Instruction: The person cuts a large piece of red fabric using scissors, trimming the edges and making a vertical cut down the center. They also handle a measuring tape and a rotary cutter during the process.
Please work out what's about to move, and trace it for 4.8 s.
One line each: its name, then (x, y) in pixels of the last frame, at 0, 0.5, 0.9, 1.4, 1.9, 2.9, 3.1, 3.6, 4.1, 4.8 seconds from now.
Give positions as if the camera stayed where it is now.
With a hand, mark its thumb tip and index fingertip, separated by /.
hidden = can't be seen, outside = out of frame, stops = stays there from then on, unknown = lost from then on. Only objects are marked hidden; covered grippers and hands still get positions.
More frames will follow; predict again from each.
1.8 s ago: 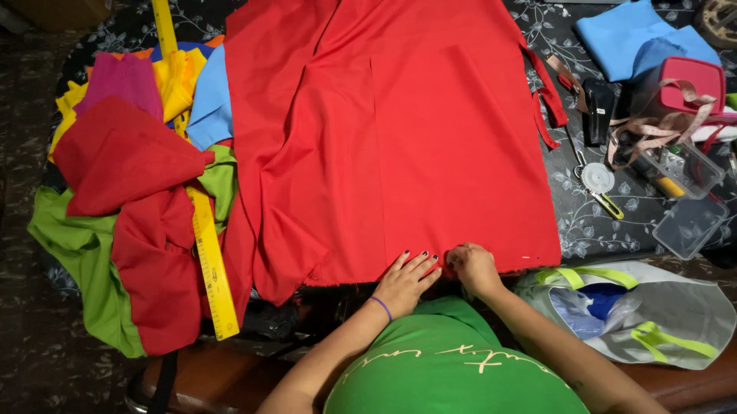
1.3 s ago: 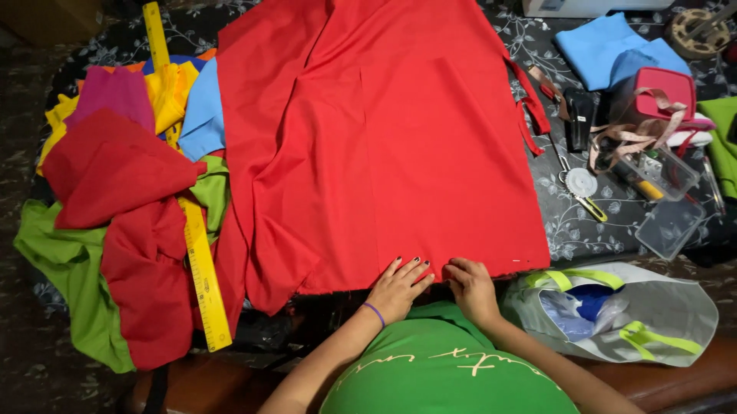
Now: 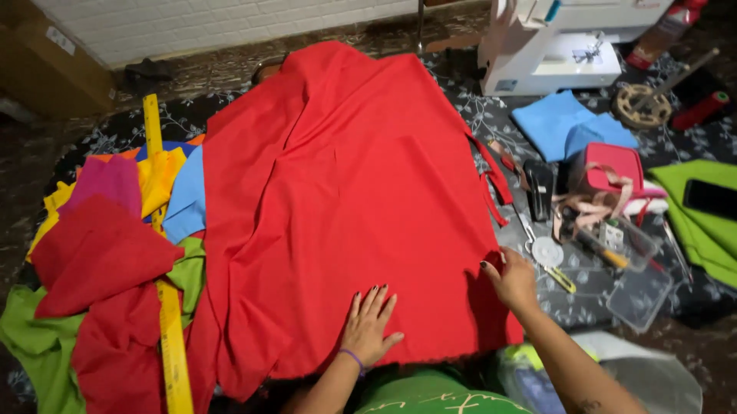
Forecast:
large red fabric: (351, 219) (349, 211) (347, 206) (345, 202) (345, 210) (345, 210) (345, 210) (345, 210) (345, 210) (356, 207)
left hand: (402, 335)/(395, 296) (402, 334)/(397, 290) (388, 303)/(396, 289) (393, 304)/(396, 288) (392, 303)/(396, 286) (403, 334)/(398, 292) (404, 331)/(398, 292) (405, 328)/(393, 289) (342, 342)/(334, 337) (335, 359)/(332, 369)
right hand: (484, 264)/(500, 247) (478, 204)/(478, 219) (455, 156)/(438, 177) (477, 136)/(486, 119) (431, 166)/(452, 145) (557, 294)/(562, 280) (556, 293)/(568, 280) (560, 290)/(561, 294) (545, 255)/(550, 245) (536, 245)/(546, 237)

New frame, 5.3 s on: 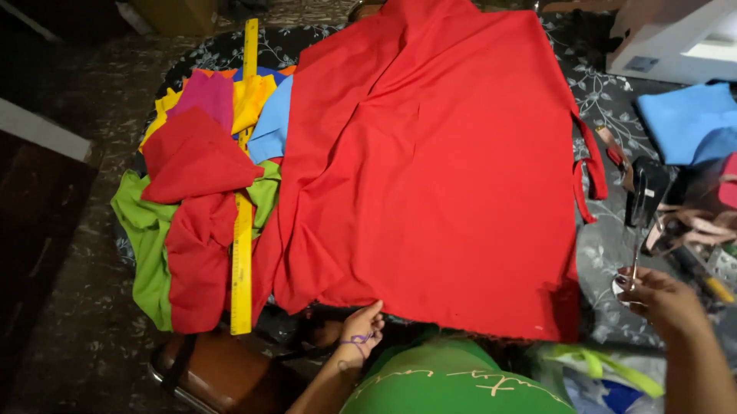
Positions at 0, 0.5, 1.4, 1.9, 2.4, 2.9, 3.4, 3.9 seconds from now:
metal scissors: (633, 265) (429, 347) (398, 334) (398, 328) (399, 328) (397, 325) (400, 311) (398, 299)
right hand: (623, 284)/(620, 272) (417, 385)/(427, 383) (377, 358)/(382, 365) (379, 348)/(382, 355) (381, 350)/(383, 358) (380, 351)/(381, 359) (381, 333)/(383, 345) (379, 316)/(382, 331)

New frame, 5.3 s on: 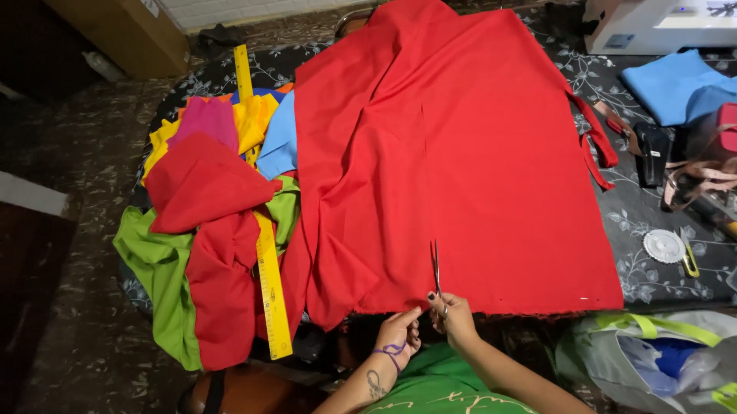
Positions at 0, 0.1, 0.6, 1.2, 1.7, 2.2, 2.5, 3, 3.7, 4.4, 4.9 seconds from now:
metal scissors: (438, 279) (436, 275) (435, 269) (435, 265) (434, 250) (433, 242) (433, 242) (433, 226) (433, 221) (431, 197) (431, 195)
right hand: (429, 292)/(436, 310) (428, 288)/(439, 304) (425, 284)/(435, 299) (430, 279)/(436, 299) (427, 262)/(435, 281) (425, 253)/(435, 273) (422, 256)/(437, 272) (424, 237)/(440, 255) (423, 234)/(436, 250) (423, 205)/(443, 222) (420, 206)/(438, 221)

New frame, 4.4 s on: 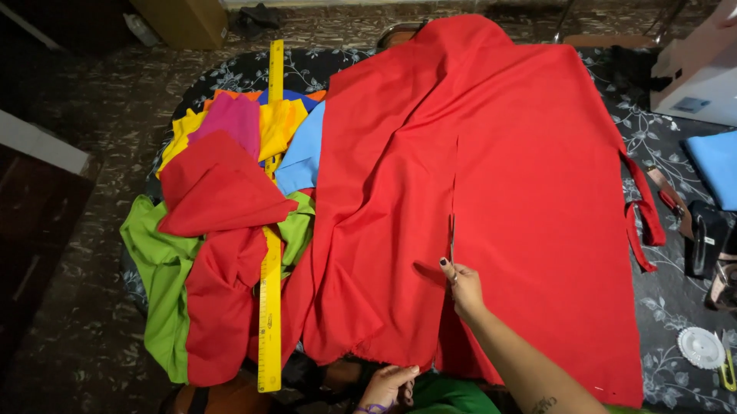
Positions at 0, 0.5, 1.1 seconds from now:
metal scissors: (451, 251) (452, 248) (452, 225)
right hand: (442, 259)/(461, 281) (438, 258)/(455, 278) (444, 235)/(460, 257)

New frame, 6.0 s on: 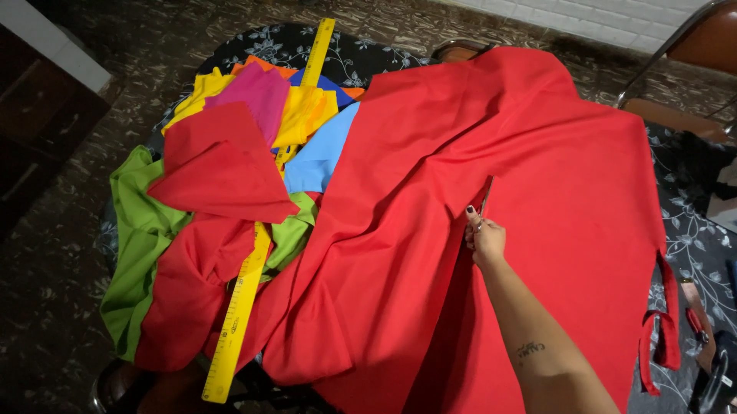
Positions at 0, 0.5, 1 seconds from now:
metal scissors: (483, 205) (480, 208) (492, 315)
right hand: (469, 207)/(472, 227) (463, 210)/(472, 229) (470, 326)/(479, 341)

